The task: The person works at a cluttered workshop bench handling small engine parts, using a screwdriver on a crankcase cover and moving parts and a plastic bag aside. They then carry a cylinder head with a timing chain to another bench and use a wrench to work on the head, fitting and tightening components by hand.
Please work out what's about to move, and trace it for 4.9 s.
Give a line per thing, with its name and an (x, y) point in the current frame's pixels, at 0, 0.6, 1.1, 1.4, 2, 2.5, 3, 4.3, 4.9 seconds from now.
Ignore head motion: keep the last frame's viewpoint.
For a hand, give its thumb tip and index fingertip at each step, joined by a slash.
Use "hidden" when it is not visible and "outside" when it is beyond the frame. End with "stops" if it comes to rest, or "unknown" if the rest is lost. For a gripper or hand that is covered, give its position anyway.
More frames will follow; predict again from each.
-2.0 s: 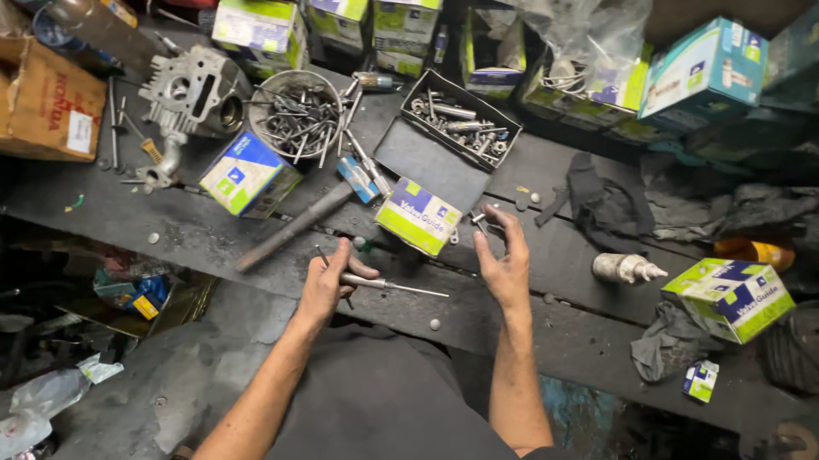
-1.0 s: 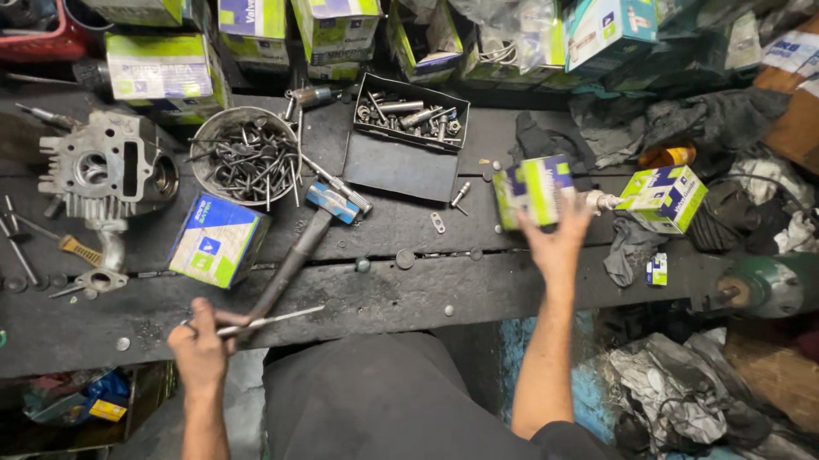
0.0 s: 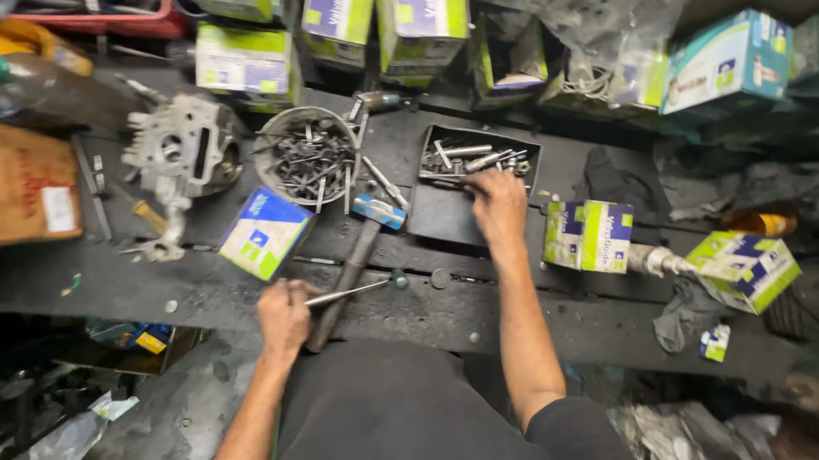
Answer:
steel T-handle cutter tool: (333, 296) (325, 307) (328, 306) (328, 305) (330, 301) (285, 308) (366, 314) (344, 372) (326, 396)
small round metal cutter head: hidden hidden hidden hidden (501, 162) (495, 229) (463, 274) (370, 358) (359, 390)
left hand: (297, 278)/(315, 286) (292, 276)/(303, 291) (294, 275)/(303, 290) (296, 274)/(304, 288) (298, 271)/(307, 285) (230, 284)/(272, 293) (366, 327)/(360, 304) (313, 370)/(330, 358) (291, 389)/(318, 379)
right hand: (469, 185)/(466, 177) (513, 208)/(512, 193) (508, 167)/(514, 163) (478, 179)/(486, 170) (488, 175)/(498, 169) (507, 232)/(497, 215) (472, 286)/(462, 262) (385, 334)/(367, 330) (368, 371)/(356, 357)

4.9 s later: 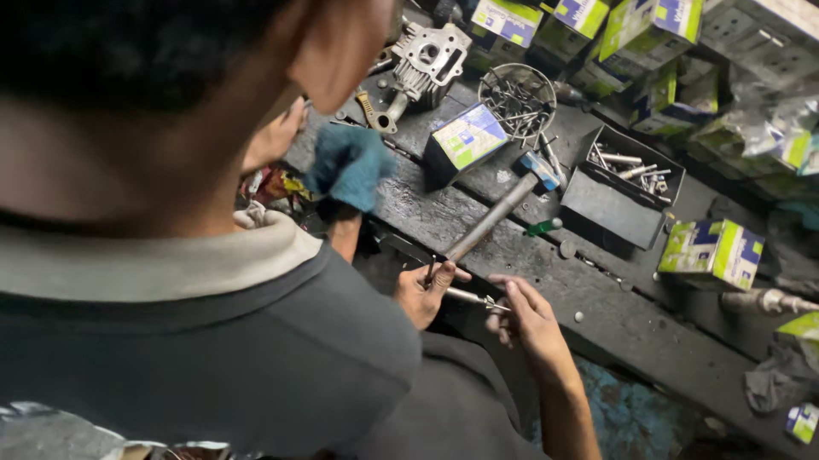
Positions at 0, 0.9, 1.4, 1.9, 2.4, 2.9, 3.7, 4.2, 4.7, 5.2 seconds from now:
steel T-handle cutter tool: (465, 295) (455, 302) (479, 306) (470, 317) (443, 341) (442, 333) (438, 322) (449, 325) (456, 342) (425, 378)
small round metal cutter head: (490, 304) (474, 316) (497, 313) (487, 319) hidden hidden hidden (471, 334) (480, 350) hidden
left hand: (453, 266)/(463, 277) (447, 262)/(450, 282) (474, 270)/(480, 286) (457, 290)/(465, 302) (418, 308)/(434, 322) (421, 295)/(432, 311) (421, 285)/(431, 302) (435, 289)/(445, 306) (435, 311)/(447, 323) (394, 358)/(411, 362)
right hand: (513, 285)/(494, 277) (478, 309)/(473, 316) (502, 313)/(496, 316) (491, 315)/(483, 328) (468, 341)/(469, 351) (475, 338)/(471, 341) (466, 333)/(466, 329) (464, 313)/(474, 343) (481, 336)/(486, 353) (449, 378)/(452, 367)

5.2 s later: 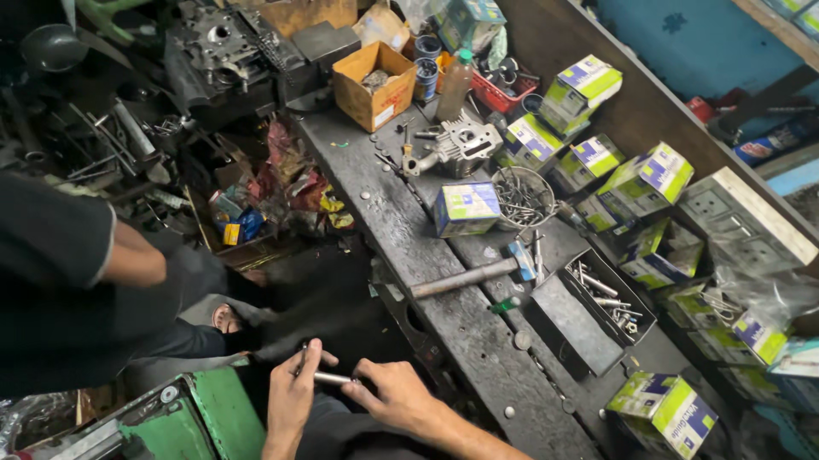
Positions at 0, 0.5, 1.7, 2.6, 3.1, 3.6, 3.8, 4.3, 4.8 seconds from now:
steel T-handle cutter tool: (331, 378) (276, 344) (199, 184) (163, 136) (151, 145) (141, 154) (131, 150) (144, 155) (138, 150)
left hand: (315, 343)/(329, 361) (263, 306)/(264, 337) (190, 158)/(190, 187) (157, 107)/(159, 130) (124, 108)/(139, 128) (110, 113)/(127, 138) (104, 113)/(123, 140) (116, 117)/(134, 145) (114, 115)/(129, 142)
right hand: (351, 384)/(361, 385) (283, 328)/(295, 364) (209, 183)/(225, 196) (175, 129)/(179, 155) (166, 134)/(180, 156) (158, 152)/(166, 166) (149, 147)/(168, 164) (164, 149)/(183, 175) (147, 145)/(157, 166)

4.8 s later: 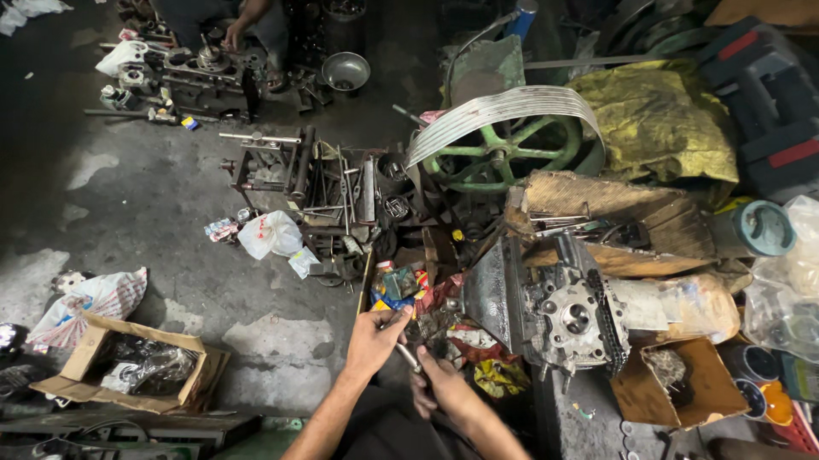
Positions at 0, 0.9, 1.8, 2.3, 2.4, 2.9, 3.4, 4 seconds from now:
steel T-handle cutter tool: (407, 356) (397, 349) (517, 381) (598, 418) (611, 421) (596, 368) (593, 348) (589, 353)
left hand: (408, 310)/(402, 338) (397, 306)/(393, 331) (477, 429)/(514, 366) (539, 423)/(557, 405) (536, 406)/(551, 392) (513, 282)/(514, 277) (501, 295)/(506, 288) (497, 297)/(502, 289)
right hand: (417, 353)/(412, 382) (412, 350)/(414, 367) (506, 412)/(551, 344) (609, 434)/(582, 392) (614, 431)/(598, 401) (590, 371)/(600, 366) (586, 359)/(593, 352) (599, 381)/(598, 362)

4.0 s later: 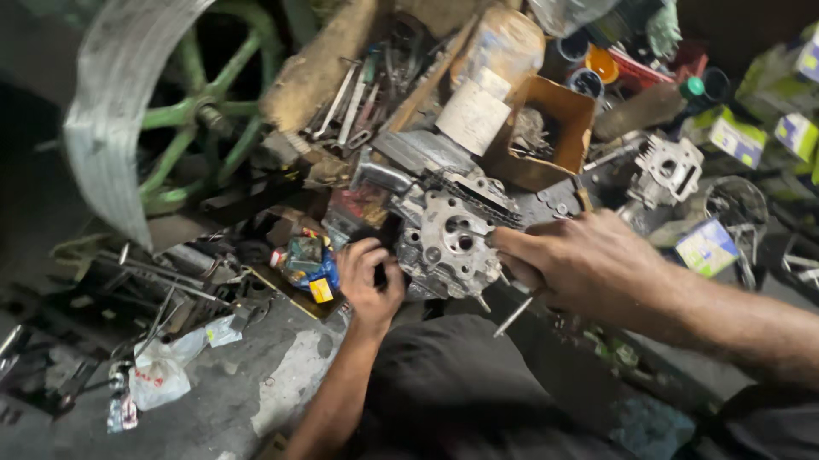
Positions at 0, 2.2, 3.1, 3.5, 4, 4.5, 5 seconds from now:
steel T-handle cutter tool: (502, 245) hidden (511, 219) stops
black timing chain: (476, 198) hidden (497, 165) (516, 176) (516, 180) (536, 204) (581, 156)
steel vise handle rod: hidden hidden (380, 302) (424, 306) (389, 291) (363, 279) (327, 252)
left hand: (388, 257)/(384, 253) (322, 255)/(339, 238) (326, 245)/(348, 269) (490, 316)/(479, 329) (403, 261)/(398, 258) (357, 255)/(376, 245) (257, 199)/(279, 204)
right hand: (532, 268)/(517, 251) (417, 188)/(393, 141) (504, 215)/(507, 155) (509, 209)/(519, 154) (510, 214)/(518, 161) (528, 228)/(536, 182) (621, 153)/(594, 141)

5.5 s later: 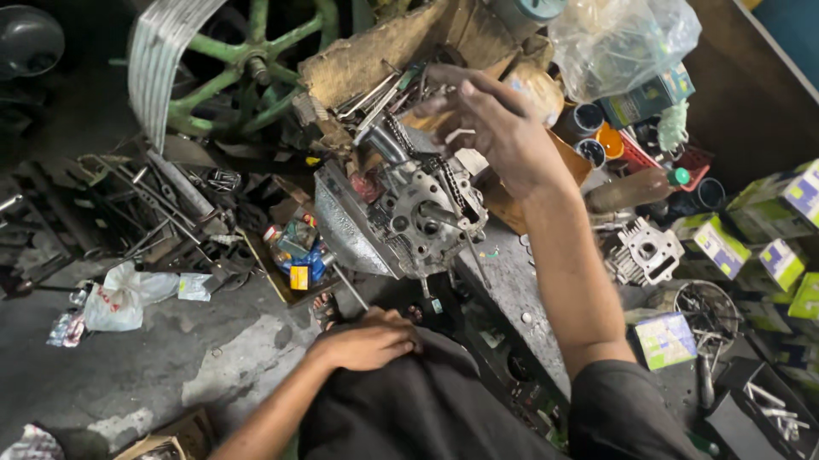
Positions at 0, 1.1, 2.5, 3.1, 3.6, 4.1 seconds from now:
steel T-handle cutter tool: (447, 217) (447, 217) (447, 217) (447, 217) (421, 223) (418, 231)
black timing chain: (416, 128) (418, 166) stops
steel vise handle rod: (349, 286) (298, 220) (284, 218) stops
left hand: (407, 344)/(409, 348) (265, 149)/(282, 164) (350, 311)/(362, 295) (365, 266)/(360, 223) (385, 295)/(376, 297) (380, 290)/(358, 228)
right hand: (473, 86)/(438, 78) (550, 243)/(532, 242) (469, 283)/(466, 284) (425, 277)/(418, 275) (444, 284)/(419, 257) (413, 302)/(428, 276)

